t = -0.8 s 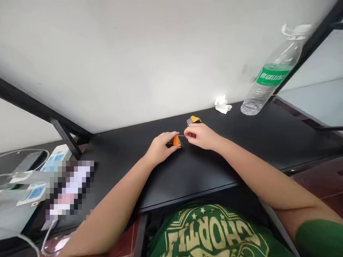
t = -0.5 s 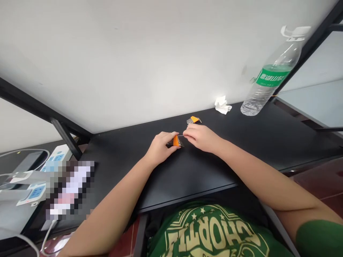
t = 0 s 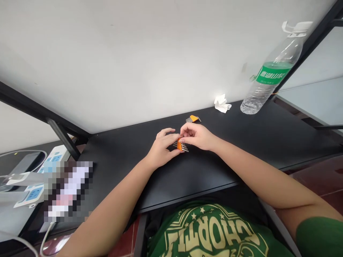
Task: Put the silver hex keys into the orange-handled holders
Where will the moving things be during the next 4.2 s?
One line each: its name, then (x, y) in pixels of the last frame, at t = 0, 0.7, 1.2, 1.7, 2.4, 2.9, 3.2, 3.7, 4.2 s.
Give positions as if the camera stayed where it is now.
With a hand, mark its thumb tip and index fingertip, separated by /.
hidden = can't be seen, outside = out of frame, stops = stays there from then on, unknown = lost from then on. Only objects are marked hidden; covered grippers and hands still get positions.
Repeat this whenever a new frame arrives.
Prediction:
orange hex key holder: (180, 146) (169, 138) (166, 135) (162, 133) stops
orange hex key holder: (194, 119) (193, 119) (180, 139) (177, 139) (176, 138) (178, 141) (179, 142) (177, 141) (172, 138)
bunch of silver hex keys: hidden hidden hidden (181, 138) (181, 134) (184, 140) (184, 142) (184, 138) (187, 130)
left hand: (183, 149)/(184, 139) (172, 141)/(171, 132) (179, 145)/(176, 132) (180, 145)/(176, 139) (178, 143)/(177, 140) (180, 146)/(179, 143) (181, 148)/(181, 140) (180, 146)/(178, 143) (175, 142)/(173, 140)
right hand: (179, 141)/(183, 137) (197, 123)/(195, 119) (186, 140)/(185, 138) (183, 141)/(180, 139) (187, 137)/(185, 136) (185, 145)/(185, 143) (186, 145)/(188, 144) (187, 138)/(189, 141) (188, 124)/(193, 130)

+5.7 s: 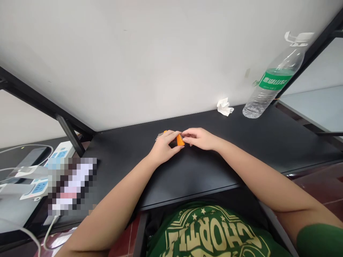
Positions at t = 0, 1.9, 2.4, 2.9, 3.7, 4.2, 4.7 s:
left hand: (182, 146)/(183, 135) (178, 143)/(175, 136) (179, 145)/(177, 137) (177, 144)/(176, 139) (177, 145)/(179, 136) stops

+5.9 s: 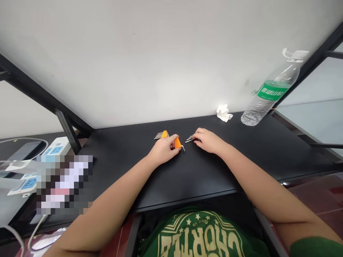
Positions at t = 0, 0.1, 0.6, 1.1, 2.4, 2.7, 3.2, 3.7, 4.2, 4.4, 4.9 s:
silver hex key: (189, 141) (190, 142) (184, 145) (185, 144) (185, 148) (184, 148) (184, 148) hidden hidden hidden hidden
right hand: (196, 140)/(194, 142) (197, 141)/(197, 144) (192, 145)/(192, 148) (192, 143)/(191, 148) (196, 147)/(197, 148) (193, 143)/(192, 147) (192, 142)/(189, 146) (184, 147)/(184, 146) (182, 145)/(187, 149) (196, 134)/(194, 134) (199, 137)/(199, 141)

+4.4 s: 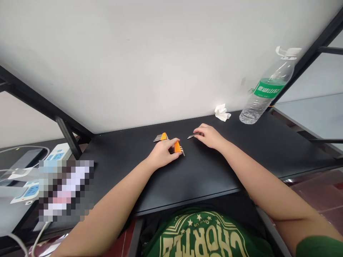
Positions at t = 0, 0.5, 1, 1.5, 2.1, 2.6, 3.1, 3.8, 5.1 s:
silver hex key: (191, 136) (191, 138) (191, 141) (180, 144) (182, 148) hidden hidden hidden hidden
small silver hex key: hidden hidden hidden hidden hidden (191, 139) (186, 146) stops
left hand: (180, 152)/(180, 143) (177, 152)/(178, 142) (179, 152)/(179, 143) (179, 152)/(179, 143) (180, 155)/(179, 152) (181, 155)/(181, 147) (181, 155)/(181, 145) (181, 155)/(181, 148) (180, 155)/(183, 144)
right hand: (195, 135)/(193, 135) (198, 137)/(198, 141) (198, 142)/(197, 145) (188, 144)/(185, 147) (184, 147)/(180, 150) (197, 139)/(196, 142) (194, 149)/(192, 149) (191, 145)/(188, 149) (192, 144)/(188, 148)

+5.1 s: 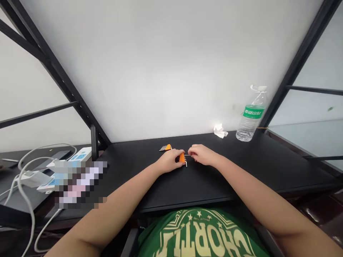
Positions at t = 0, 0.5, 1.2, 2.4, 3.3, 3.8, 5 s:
small silver hex key: hidden hidden (196, 147) (189, 153) hidden hidden hidden
small silver hex key: hidden hidden hidden hidden (195, 147) (194, 153) (188, 154)
right hand: (194, 154)/(191, 158) (188, 156)/(186, 160) (200, 149)/(198, 147) (194, 151)/(191, 155) (199, 147)/(197, 145) (199, 159)/(199, 157) (193, 153)/(192, 157)

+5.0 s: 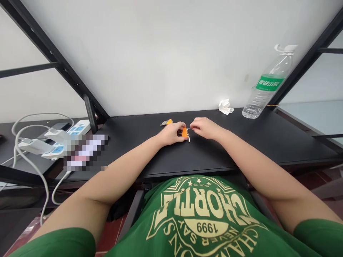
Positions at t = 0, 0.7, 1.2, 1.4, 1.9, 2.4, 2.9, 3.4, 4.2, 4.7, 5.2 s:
orange hex key holder: (169, 122) (169, 122) (169, 122) (169, 122) (169, 122) (170, 123) (169, 125) (182, 130) (183, 128) (183, 130) (172, 128)
orange hex key holder: (184, 133) (185, 135) (187, 132) (187, 130) (187, 132) (196, 125) (196, 119) stops
left hand: (187, 139)/(186, 130) (187, 141)/(187, 131) (190, 138)/(190, 128) (191, 138)/(189, 127) (191, 138)/(187, 130) (171, 126)/(171, 114) (171, 129)/(172, 124) (186, 136)/(187, 129) (187, 134)/(186, 123) (185, 136)/(186, 131) (175, 132)/(176, 126)
right hand: (194, 128)/(192, 132) (193, 128)/(189, 131) (187, 126)/(186, 126) (188, 120)/(189, 125) (183, 132)/(184, 128) (196, 123)/(196, 118) (195, 130)/(195, 128) (185, 135)/(185, 130) (187, 130)/(189, 126) (186, 133)/(186, 130) (194, 131)/(195, 129)

